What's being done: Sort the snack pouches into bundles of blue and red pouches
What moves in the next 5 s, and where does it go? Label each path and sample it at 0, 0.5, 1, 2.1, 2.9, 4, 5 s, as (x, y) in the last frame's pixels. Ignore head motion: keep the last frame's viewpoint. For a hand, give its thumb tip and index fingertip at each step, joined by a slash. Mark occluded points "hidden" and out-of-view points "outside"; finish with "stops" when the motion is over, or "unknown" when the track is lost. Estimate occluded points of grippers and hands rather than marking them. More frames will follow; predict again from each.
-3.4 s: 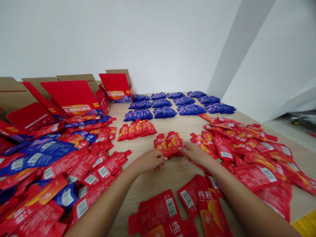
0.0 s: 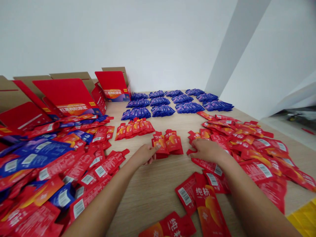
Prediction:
red snack pouch: (207, 166) (208, 164) (190, 155) (178, 148) (169, 143) (164, 142) (164, 142)
red snack pouch: (196, 138) (196, 138) (196, 138) (196, 138) (196, 138) (198, 138) (185, 134)
left hand: (160, 145)/(155, 158) (159, 141)/(156, 154) (180, 173)/(189, 150) (180, 154)/(169, 167) (167, 146)/(169, 155) (181, 156)/(178, 169) (149, 131)/(150, 142)
right hand: (190, 152)/(193, 149) (190, 151)/(190, 152) (186, 135)/(186, 132) (185, 131)/(188, 140) (173, 142)/(177, 151) (196, 125)/(197, 130) (185, 130)/(185, 131)

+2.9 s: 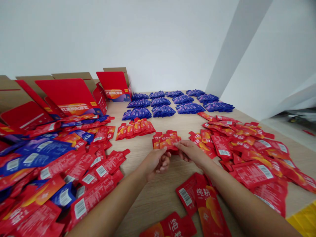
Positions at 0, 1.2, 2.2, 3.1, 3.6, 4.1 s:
red snack pouch: (198, 142) (199, 138) (186, 135) hidden hidden hidden
bundle of red snack pouches: (165, 142) (165, 142) (165, 142) (178, 143) (180, 140) (175, 150)
left hand: (168, 146)/(170, 155) (182, 157)/(179, 169) (150, 131)/(151, 142) (172, 142)/(170, 140) (171, 147)/(164, 135) unknown
right hand: (174, 143)/(178, 151) (197, 126)/(198, 130) (186, 131)/(186, 132) (172, 143)/(174, 134) (170, 149)/(179, 126) (164, 159)/(168, 136)

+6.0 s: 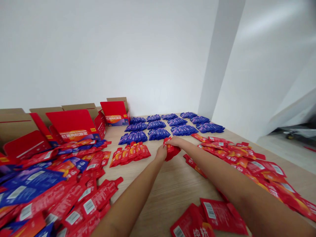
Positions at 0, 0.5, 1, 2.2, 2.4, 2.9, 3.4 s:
bundle of red snack pouches: (171, 149) (167, 147) (166, 147) stops
left hand: (168, 144)/(170, 143) (171, 149)/(164, 143) (169, 154)/(159, 144) (165, 156)/(161, 143) (165, 156)/(158, 142) (160, 158)/(159, 145) (160, 156)/(158, 148)
right hand: (165, 143)/(167, 142) (167, 139)/(166, 141) (173, 143)/(170, 141) (171, 144)/(170, 141) (174, 145)/(173, 141) (168, 146)/(166, 140) (162, 147)/(158, 141)

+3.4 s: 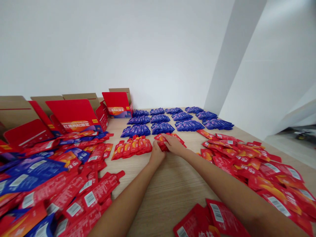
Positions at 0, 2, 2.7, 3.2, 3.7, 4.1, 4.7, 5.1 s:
left hand: (163, 151)/(161, 142) (171, 149)/(164, 137) (172, 152)/(168, 139) (172, 152)/(165, 139) (169, 151)/(162, 138) (168, 151)/(163, 139) (172, 151)/(168, 138) (172, 151)/(167, 138)
right hand: (165, 142)/(162, 135) (180, 138)/(177, 133) (177, 140)/(175, 135) (183, 140)/(182, 136) (179, 142)/(178, 140) (176, 142)/(172, 139) (181, 142)/(179, 136) (183, 141)/(181, 136)

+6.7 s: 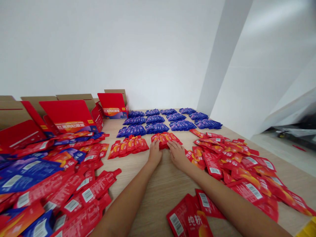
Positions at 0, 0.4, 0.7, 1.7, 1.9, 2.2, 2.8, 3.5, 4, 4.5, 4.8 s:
right hand: (172, 152)/(167, 143) (171, 152)/(165, 144) (179, 142)/(176, 136) (180, 148)/(177, 140) (179, 148)/(178, 138) (178, 146)/(177, 136) (177, 147)/(172, 139) (173, 146)/(168, 137) (180, 144)/(176, 135) (182, 146)/(177, 140) (193, 140)/(190, 133)

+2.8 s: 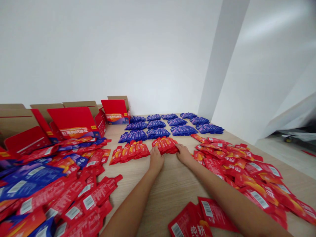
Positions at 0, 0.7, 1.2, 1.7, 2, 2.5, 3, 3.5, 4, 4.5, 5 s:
red snack pouch: (198, 138) (198, 138) (198, 138) (198, 138) (198, 138) (197, 137) (199, 143) (199, 144) (167, 160) (172, 179) (169, 192)
left hand: (160, 155)/(161, 147) (160, 156)/(160, 145) (160, 156)/(160, 146) (160, 156)/(160, 146) (159, 156)/(160, 145) (162, 157)/(167, 147) (164, 158)/(170, 149) (196, 166)/(196, 161) (170, 172)/(169, 168) (175, 194)/(172, 193) (174, 186)/(174, 183)
right hand: (179, 153)/(174, 145) (174, 151)/(170, 142) (181, 149)/(177, 140) (184, 152)/(179, 146) (194, 146)/(191, 139) (196, 139)/(197, 135) (200, 145)/(194, 141) (202, 145)/(194, 143) (174, 159)/(166, 152) (172, 164)/(174, 167) (168, 170)/(174, 181)

